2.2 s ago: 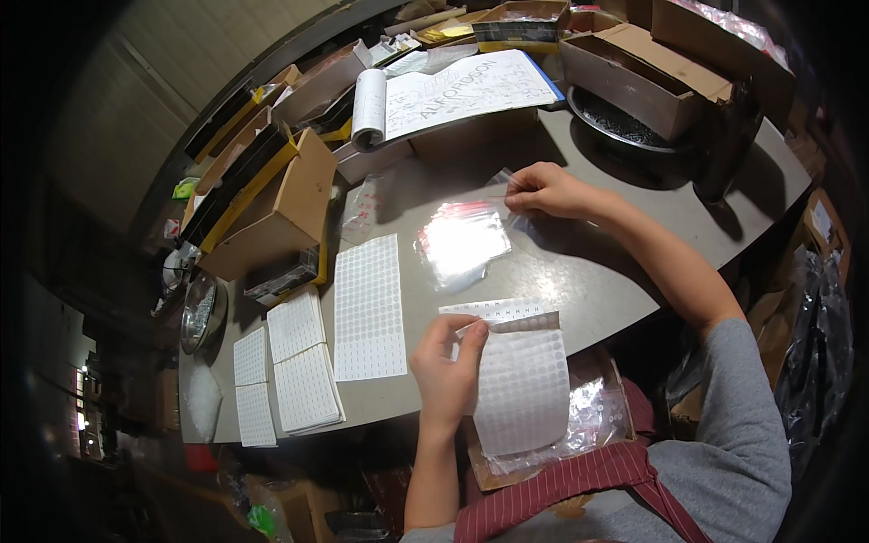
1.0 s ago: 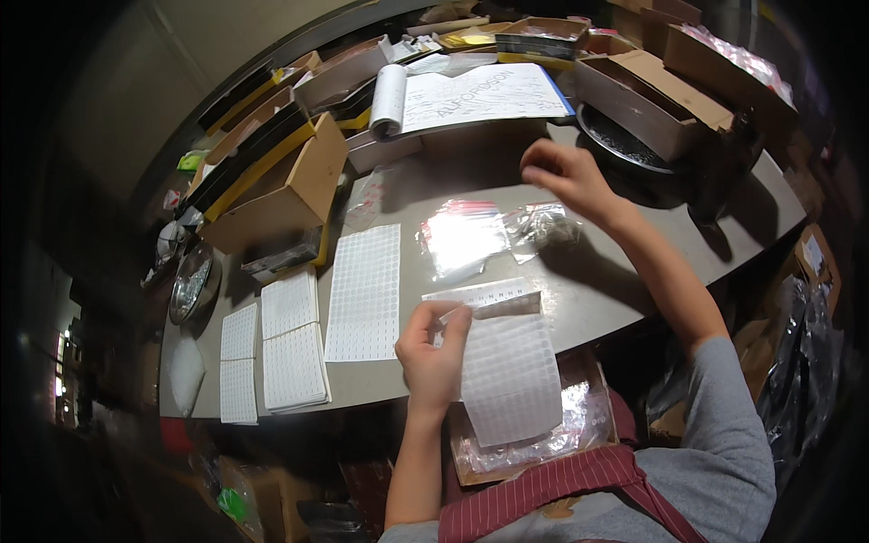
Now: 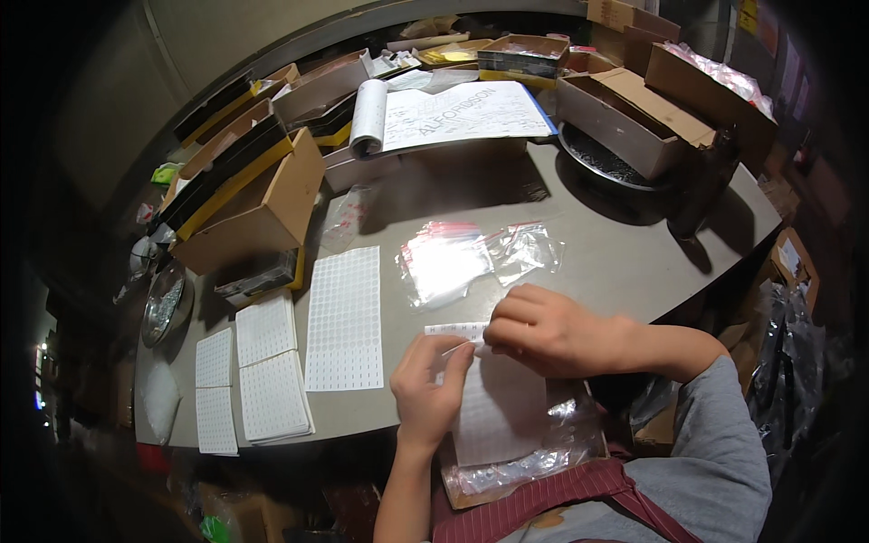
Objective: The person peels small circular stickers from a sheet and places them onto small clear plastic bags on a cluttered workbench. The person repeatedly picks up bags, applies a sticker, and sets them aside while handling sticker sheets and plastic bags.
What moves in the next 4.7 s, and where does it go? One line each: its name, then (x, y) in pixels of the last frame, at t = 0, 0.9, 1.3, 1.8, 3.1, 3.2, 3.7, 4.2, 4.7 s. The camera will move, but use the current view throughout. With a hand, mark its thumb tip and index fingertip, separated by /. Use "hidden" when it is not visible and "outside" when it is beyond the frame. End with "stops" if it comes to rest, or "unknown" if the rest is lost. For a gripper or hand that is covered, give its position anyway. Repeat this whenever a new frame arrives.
white sheets of round stickers: (498, 394) (497, 394) (497, 389) (496, 389) (493, 397) (496, 392) (497, 394) (497, 392) (452, 378)
small clear zip bag: (505, 254) (505, 254) (505, 254) (495, 241) (509, 247) (509, 247) (509, 247) (497, 259) (504, 314)
left hand: (462, 347)/(459, 344) (467, 348)/(463, 346) (459, 342)/(456, 343) (460, 344)/(456, 343) (458, 347)/(454, 347) (459, 347)/(454, 348) (459, 347)/(455, 347) (461, 347)/(457, 348) (382, 362)/(381, 358)
right hand: (518, 353)/(503, 341) (567, 250)/(576, 234) (506, 222)/(495, 211) (510, 240)/(500, 229) (502, 329)/(501, 314) (526, 251)/(522, 240) (563, 238)/(567, 228) (501, 249)/(490, 239) (525, 322)/(502, 251)

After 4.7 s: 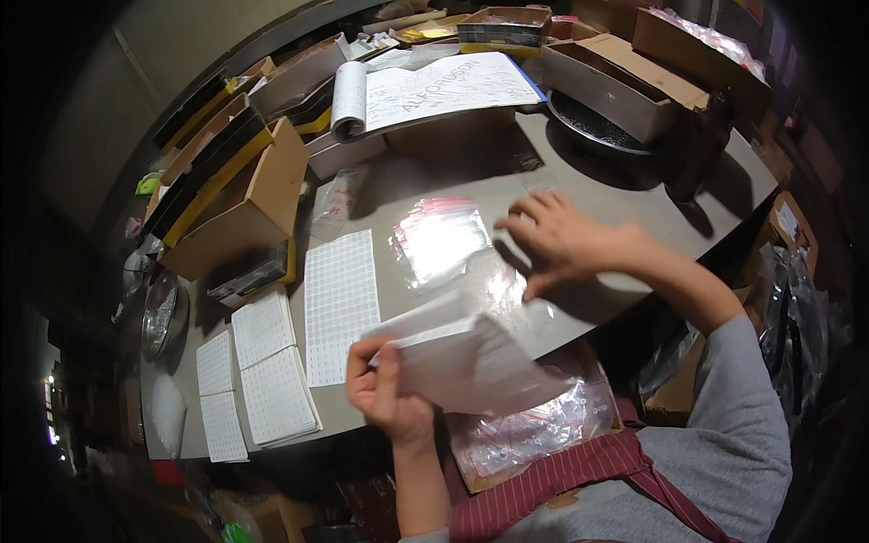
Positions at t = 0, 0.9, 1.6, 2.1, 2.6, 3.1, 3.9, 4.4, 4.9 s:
white sheets of round stickers: (459, 360) (457, 424) (498, 384) (511, 380) (517, 345) (504, 349) (506, 345) (514, 354) (515, 353)
small clear zip bag: (546, 204) (546, 204) (546, 204) (546, 204) (546, 204) (536, 219) (515, 208) stops
left hand: (384, 350)/(383, 346) (382, 380)/(377, 379) (457, 358)/(451, 356) (459, 313)/(461, 316) (491, 278)/(489, 281) (485, 282)/(484, 283) (488, 282)/(481, 281) (489, 286)/(485, 283) (498, 298)/(496, 292)
right hand: (529, 296)/(500, 224) (579, 406)/(576, 397) (531, 346)/(514, 327) (540, 315)/(528, 300) (559, 207)/(558, 207) (561, 208)/(574, 194) (512, 209)/(516, 201) (504, 280)/(500, 264) (539, 239)/(539, 234)

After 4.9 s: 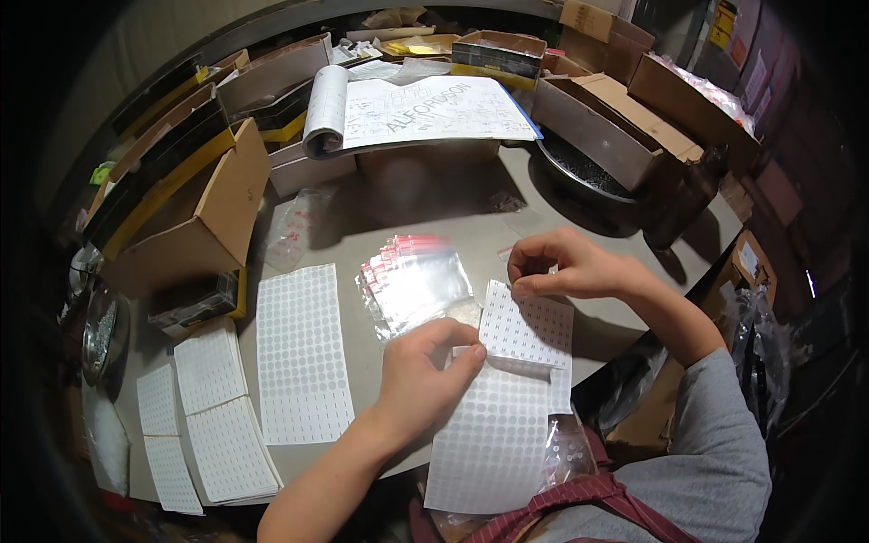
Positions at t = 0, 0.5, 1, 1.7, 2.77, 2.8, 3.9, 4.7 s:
white sheets of round stickers: (496, 410) (494, 432) (495, 430) (493, 427) (349, 509) (352, 512) (454, 531) (456, 526)
small clear zip bag: (515, 261) (515, 261) (522, 265) (524, 268) (522, 405) (522, 426) hidden hidden
left hand: (480, 353)/(475, 345) (486, 369)/(482, 368) (487, 366)/(483, 364) (483, 355)/(480, 351) (253, 514)/(241, 493) (259, 516)/(249, 497) (354, 496)/(347, 495) (357, 498)/(356, 491)
right hand: (525, 290)/(522, 283) (530, 265)/(527, 259) (530, 249)/(535, 234) (514, 215)/(528, 194) (556, 413)/(524, 398) (559, 430)/(526, 418) (471, 455)/(450, 440) (458, 447)/(429, 435)

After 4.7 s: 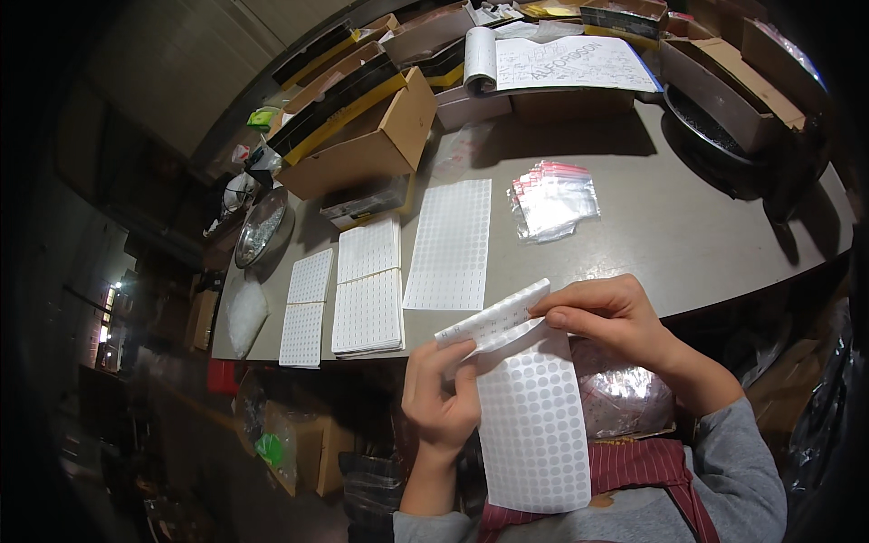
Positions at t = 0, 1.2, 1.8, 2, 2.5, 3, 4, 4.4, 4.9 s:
white sheets of round stickers: (530, 405) (547, 421) (566, 396) (564, 382) (552, 367) (556, 357) (561, 355) (556, 343) (558, 347)
small bunch of red-striped zip bags: (563, 194) (563, 194) (563, 194) (563, 194) (563, 194) (570, 198) (632, 196) (623, 195) (604, 181)
left hand: (461, 358)/(462, 346) (508, 346)/(506, 335) (528, 325)/(529, 317) (534, 316)/(536, 306) (542, 295)/(540, 293) (537, 296)/(532, 291) (526, 288)/(525, 286) stops
right hand: (555, 324)/(536, 310) (556, 329)/(543, 316) (588, 318)/(580, 296) (594, 313)/(588, 292) (614, 332)/(599, 321) (592, 197)/(594, 191) (624, 181)/(644, 173) (627, 181)/(644, 196) (613, 198)/(619, 186)

